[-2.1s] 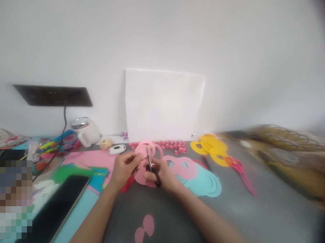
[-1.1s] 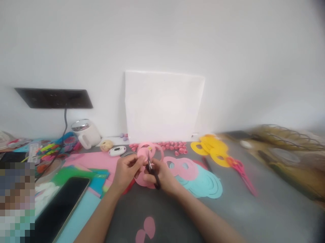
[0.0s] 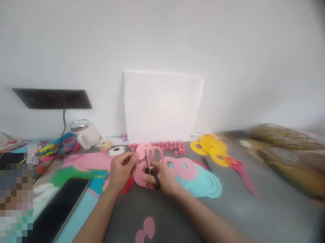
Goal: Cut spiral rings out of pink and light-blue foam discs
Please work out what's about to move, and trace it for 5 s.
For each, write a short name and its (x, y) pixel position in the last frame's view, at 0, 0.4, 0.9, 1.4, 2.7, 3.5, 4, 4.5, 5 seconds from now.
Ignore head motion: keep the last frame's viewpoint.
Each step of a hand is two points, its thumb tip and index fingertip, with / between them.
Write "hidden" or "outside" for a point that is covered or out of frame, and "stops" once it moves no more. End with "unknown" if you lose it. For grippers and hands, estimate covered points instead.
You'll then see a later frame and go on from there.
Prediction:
black-handled scissors: (150, 170) (151, 170) (152, 169) (152, 169) (152, 169) (166, 157) (162, 159) (175, 161) (166, 171)
pink foam spiral disc: (145, 152) (146, 153) (147, 153) (146, 152) (145, 154) (138, 154) (139, 154) (166, 159) (172, 152)
pink foam disc: (141, 176) (141, 176) (141, 176) (141, 176) (141, 176) (141, 176) (141, 176) (154, 175) (151, 172)
left hand: (138, 154)/(138, 162) (143, 157)/(141, 168) (142, 157)/(141, 166) (139, 155)/(139, 162) (143, 158)/(139, 168) (131, 161)/(127, 170) (131, 159)/(133, 158) (153, 170)/(162, 161) (151, 183)/(148, 177)
right hand: (139, 179)/(144, 172) (139, 179)/(143, 169) (140, 179)/(144, 168) (140, 179)/(144, 171) (140, 180)/(146, 171) (159, 154)/(163, 152) (153, 156)/(158, 153) (171, 150)/(177, 146) (157, 162)/(159, 161)

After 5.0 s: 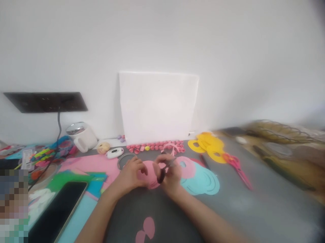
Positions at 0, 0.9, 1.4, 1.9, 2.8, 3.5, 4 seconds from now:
black-handled scissors: (164, 171) (169, 159) (194, 147) (190, 160) (166, 142) (175, 135) (189, 140)
pink foam spiral disc: (170, 152) (171, 153) (172, 161) (170, 161) (167, 154) (169, 147) (180, 167)
pink foam disc: (149, 173) (145, 175) (141, 164) (140, 164) (137, 164) (137, 165) (137, 160)
left hand: (150, 183)/(147, 178) (144, 174)/(142, 181) (137, 156)/(138, 159) (136, 155)/(137, 156) (135, 156)/(136, 156) (135, 156)/(135, 157) (135, 154)/(133, 154)
right hand: (155, 163)/(157, 161) (167, 150)/(169, 144) (182, 145)/(182, 144) (184, 163)/(184, 154) (170, 147)/(164, 141) (171, 144)/(171, 138) (182, 144)/(185, 143)

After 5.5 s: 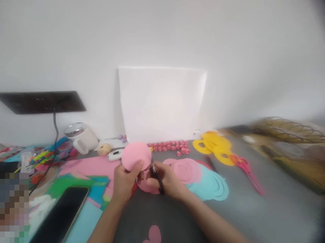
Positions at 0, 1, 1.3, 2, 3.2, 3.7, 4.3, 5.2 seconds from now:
left hand: (143, 162)/(140, 174) (143, 162)/(137, 178) (144, 163)/(138, 176) (144, 163)/(138, 179) (146, 165)/(141, 183) (144, 164)/(140, 178) stops
right hand: (145, 187)/(148, 176) (142, 186)/(148, 178) (143, 187)/(149, 175) (142, 187)/(148, 176) (146, 184)/(150, 173) (145, 181)/(149, 173) (142, 185)/(150, 169) (143, 182)/(151, 166)

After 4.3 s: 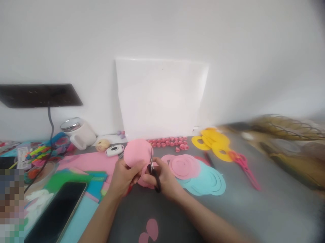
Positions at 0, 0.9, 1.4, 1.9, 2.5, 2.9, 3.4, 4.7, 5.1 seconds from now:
left hand: (145, 161)/(138, 175) (144, 161)/(138, 174) (143, 161)/(136, 172) (142, 158)/(139, 169) (143, 160)/(136, 173) (141, 158)/(137, 169) (143, 160)/(137, 171) (142, 161)/(136, 172) (140, 158)/(137, 169)
right hand: (139, 180)/(147, 165) (140, 177)/(149, 162) (143, 176)/(149, 158) (139, 177)/(148, 160) (142, 176)/(148, 157) stops

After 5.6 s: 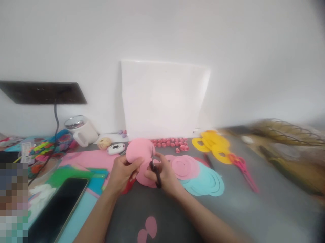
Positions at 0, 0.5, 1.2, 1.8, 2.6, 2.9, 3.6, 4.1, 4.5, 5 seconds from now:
left hand: (144, 159)/(137, 170) (143, 159)/(136, 170) (143, 159)/(136, 167) (143, 162)/(137, 170) (143, 158)/(138, 164) (144, 160)/(137, 167) (141, 156)/(137, 163) (145, 161)/(137, 170) (143, 159)/(137, 168) (141, 156)/(137, 163)

